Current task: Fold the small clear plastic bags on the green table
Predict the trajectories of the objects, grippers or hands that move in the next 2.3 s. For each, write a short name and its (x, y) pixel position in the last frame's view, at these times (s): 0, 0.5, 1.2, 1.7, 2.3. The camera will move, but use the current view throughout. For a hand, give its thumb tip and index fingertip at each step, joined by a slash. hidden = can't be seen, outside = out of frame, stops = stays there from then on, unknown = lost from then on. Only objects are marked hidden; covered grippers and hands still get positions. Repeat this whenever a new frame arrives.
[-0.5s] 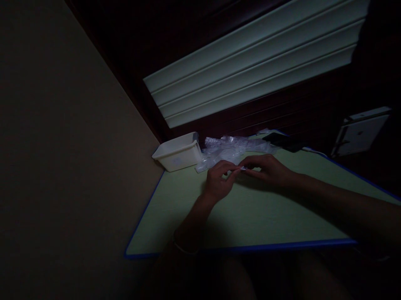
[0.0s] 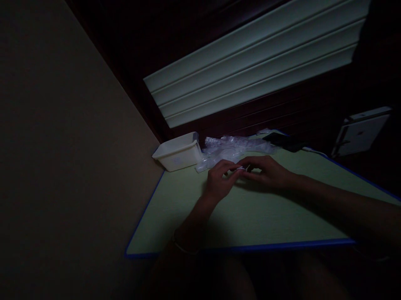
right hand: (242, 174)/(237, 170) (242, 168)/(241, 167) (241, 168)/(242, 173) (242, 166)/(243, 171) (243, 161)/(245, 168)

